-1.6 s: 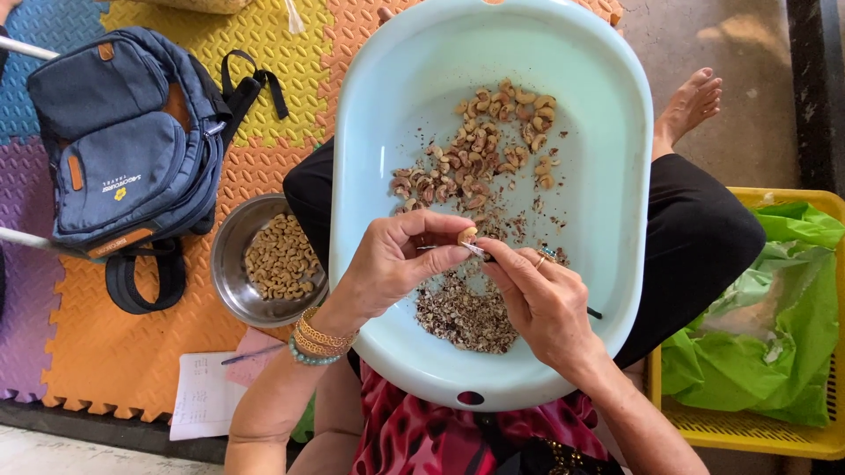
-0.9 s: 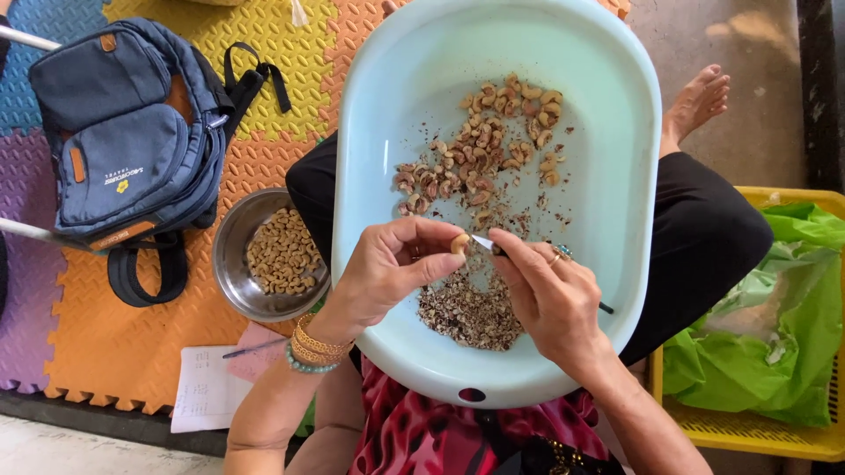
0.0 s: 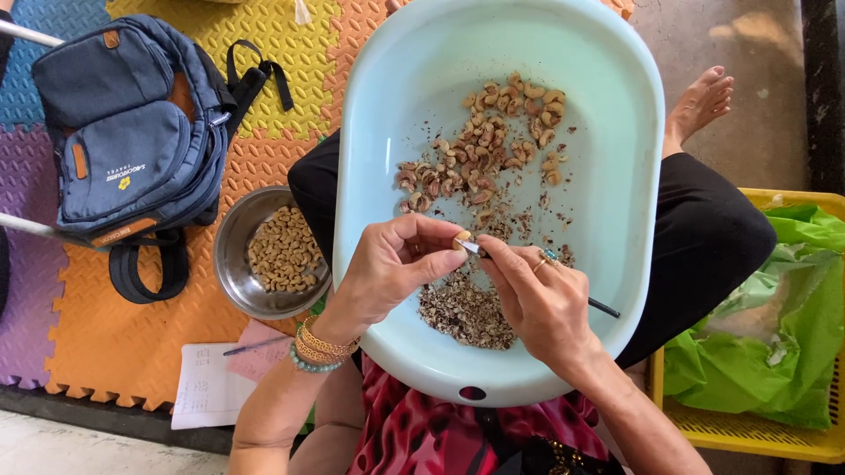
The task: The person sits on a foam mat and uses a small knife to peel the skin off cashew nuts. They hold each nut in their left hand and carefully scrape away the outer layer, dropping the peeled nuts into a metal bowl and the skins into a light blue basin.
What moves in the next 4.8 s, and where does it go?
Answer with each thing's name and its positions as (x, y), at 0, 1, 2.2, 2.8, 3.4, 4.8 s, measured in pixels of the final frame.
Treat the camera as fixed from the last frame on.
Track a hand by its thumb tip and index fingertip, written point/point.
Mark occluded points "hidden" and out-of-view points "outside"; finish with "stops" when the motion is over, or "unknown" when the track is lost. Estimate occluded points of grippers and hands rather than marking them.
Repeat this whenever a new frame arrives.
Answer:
cashew nut: (461, 239) (456, 246) (456, 250) (458, 248) (455, 248) (451, 258)
left hand: (461, 265)/(462, 238) (453, 272)/(453, 236) (458, 274)/(451, 243) (461, 271)/(455, 241) (447, 267)/(448, 233) (444, 272)/(451, 246)
right hand: (497, 255)/(482, 238) (486, 268)/(472, 255) (491, 260)/(476, 247) (494, 255)/(480, 239) (486, 266)/(472, 251) (493, 266)/(474, 252)

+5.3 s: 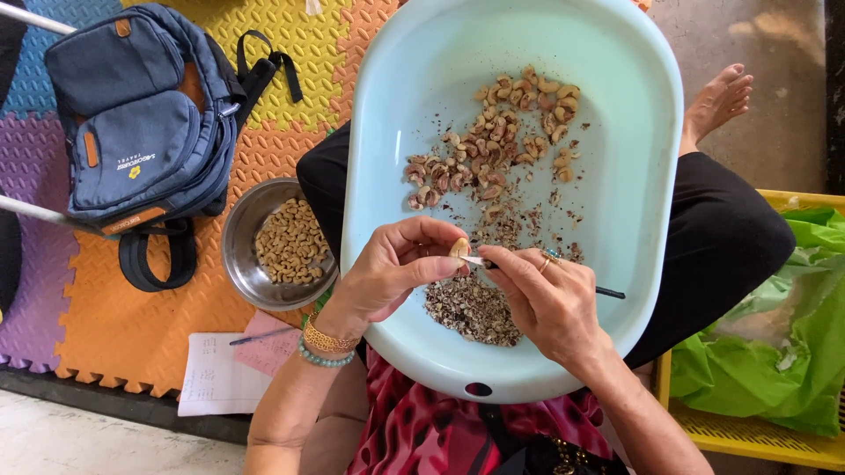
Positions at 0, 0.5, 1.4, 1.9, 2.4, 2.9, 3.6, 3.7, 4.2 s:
small black-handled knife: (488, 264) (488, 259) (488, 249) (491, 255) (563, 237) (574, 236) (602, 233) (608, 231) (601, 225)
cashew nut: (459, 248) (461, 249) (459, 256) (453, 244) (238, 278) hidden hidden hidden hidden
left hand: (454, 265)/(460, 237) (453, 263)/(461, 240) (453, 264)/(465, 239) (439, 254)/(456, 229) (251, 282)/(238, 271) (270, 235)/(250, 220) (483, 99)/(488, 83) (487, 99)/(489, 86) (500, 116)/(507, 103)
right hand: (499, 265)/(483, 252) (498, 261)/(484, 247) (508, 253)/(487, 235) (505, 258)/(487, 242) (561, 241)/(544, 223) (573, 239)/(556, 222) (602, 240)/(584, 221) (605, 239)/(588, 219) (601, 233)/(582, 214)

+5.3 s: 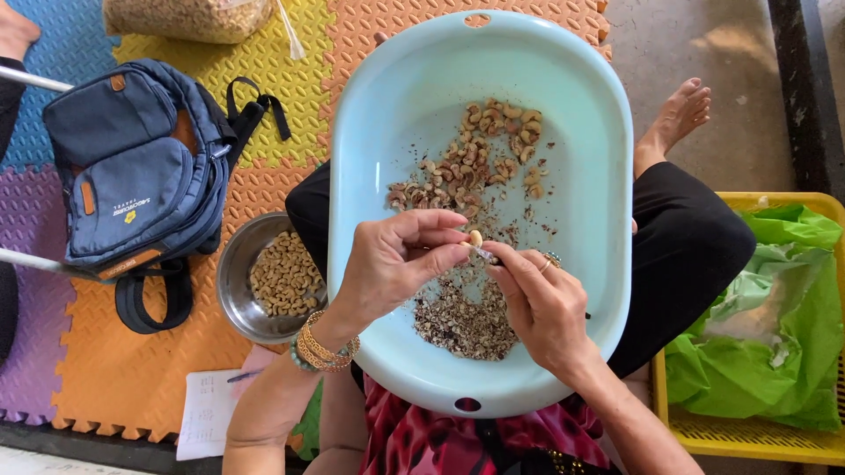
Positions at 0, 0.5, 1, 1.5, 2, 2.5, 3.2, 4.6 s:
small black-handled knife: (492, 259) (491, 258) (482, 257) (499, 261) (504, 272) (496, 275) (468, 278) (468, 281)
cashew nut: (475, 239) (473, 239) (462, 242) (468, 258) (470, 258) (459, 256) (447, 262) (444, 271)
left hand: (467, 254)/(464, 220) (464, 256)/(459, 221) (450, 258)/(446, 228) (459, 275)/(460, 241) (463, 279)/(465, 248) (460, 271)/(462, 243) (446, 283)/(445, 251) (439, 290)/(439, 261)
right hand: (501, 264)/(487, 244) (499, 263)/(484, 244) (490, 262)/(476, 244) (482, 264)/(470, 251) (474, 276)/(475, 259) (477, 278)/(467, 258) (473, 282)/(458, 266) (477, 283)/(460, 267)

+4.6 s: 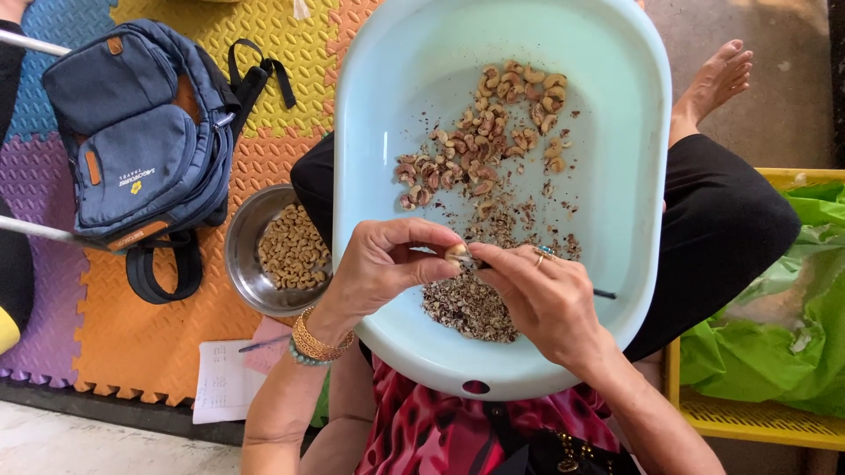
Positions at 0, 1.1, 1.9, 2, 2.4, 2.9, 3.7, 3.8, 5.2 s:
small black-handled knife: (482, 264) (486, 264) (476, 263) (476, 261) (477, 255) (474, 261) (479, 258) (482, 258) (529, 260)
left hand: (450, 273)/(450, 242) (445, 264)/(449, 233) (446, 269)/(446, 240) (446, 267)/(446, 239) (448, 270)/(449, 239) (448, 269)/(446, 237) (447, 271)/(448, 240) (445, 270)/(447, 238) (295, 259)/(295, 248)
right hand: (492, 266)/(473, 249) (495, 267)/(482, 256) (490, 266)/(476, 254) (489, 265)/(474, 250) (493, 258)/(473, 240) (489, 263)/(473, 248) (497, 258)/(476, 243) (498, 259)/(477, 244) (508, 260)/(500, 235)

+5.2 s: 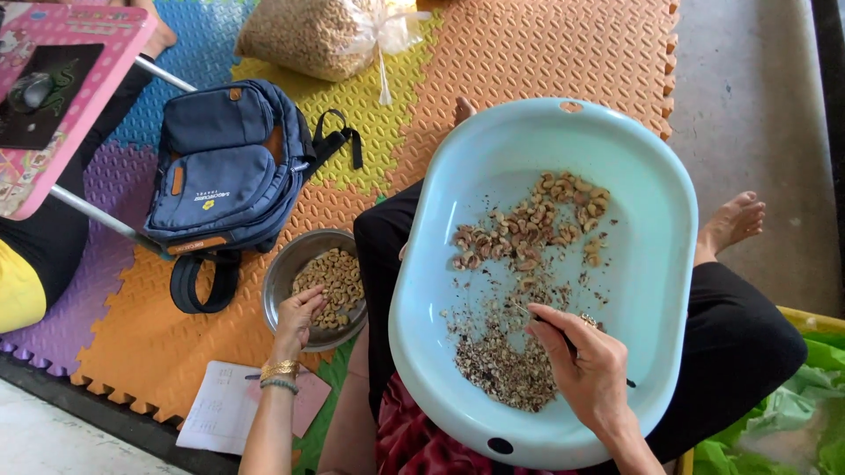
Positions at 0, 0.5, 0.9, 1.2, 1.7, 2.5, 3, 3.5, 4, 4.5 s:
small black-handled knife: (557, 334) (550, 332) (541, 336) (518, 331) (518, 340) (513, 334) (557, 325) (561, 312) (558, 315) (562, 320)
cashew nut: hidden hidden hidden hidden hidden (591, 169) (466, 225) (516, 297) (523, 306) (525, 309)
left hand: (320, 296)/(322, 286) (321, 290)/(319, 283) (354, 225)/(350, 214) (502, 208)/(516, 189) (559, 179)/(552, 179) (583, 179)/(598, 155) (458, 236)/(472, 209) (506, 314)/(521, 286) (512, 320)/(531, 296) (519, 322)/(530, 299)
right hand: (537, 331)/(534, 307) (526, 331)/(523, 306) (522, 336)/(517, 314) (515, 344)/(508, 320) (519, 353)/(509, 331) (514, 348)/(506, 328) (538, 325)/(534, 300) (542, 323)/(547, 291) (539, 324)/(541, 297) (541, 324)/(542, 300)

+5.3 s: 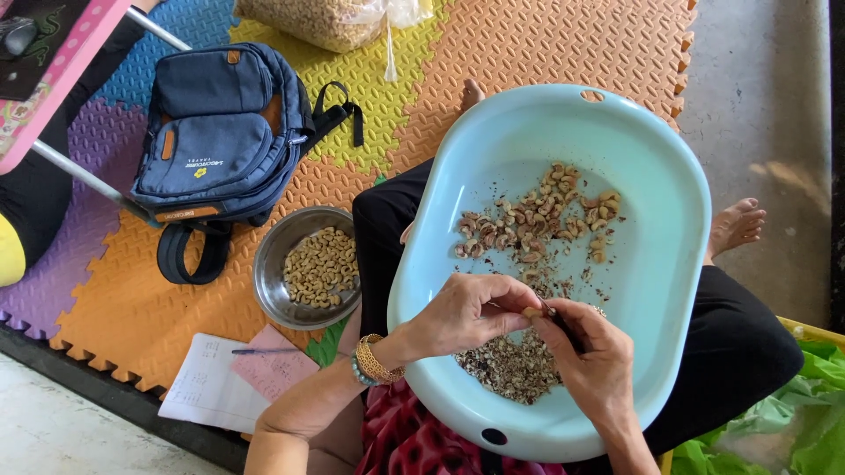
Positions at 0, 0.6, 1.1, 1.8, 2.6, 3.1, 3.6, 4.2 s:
small black-handled knife: (562, 325) (561, 326) (561, 327) (559, 331) (559, 331) (555, 333) (558, 334) (529, 325)
cashew nut: (532, 313) (529, 314) (529, 320) (527, 318) (525, 316) (519, 319) (521, 311) (508, 301)
left hand: (526, 324)/(537, 305) (524, 328)/(535, 307) (520, 334)/(536, 309) (517, 336)/(533, 310) (517, 334)/(532, 308) (513, 335)/(528, 311) (512, 324)/(526, 300) (502, 324)/(517, 293)
right hand: (540, 328)/(545, 306) (538, 329)/(542, 309) (534, 331)/(538, 315) (534, 332)/(537, 313) (534, 331)/(540, 311) (531, 334)/(535, 314) (530, 331)/(538, 312) (530, 335)/(520, 308)

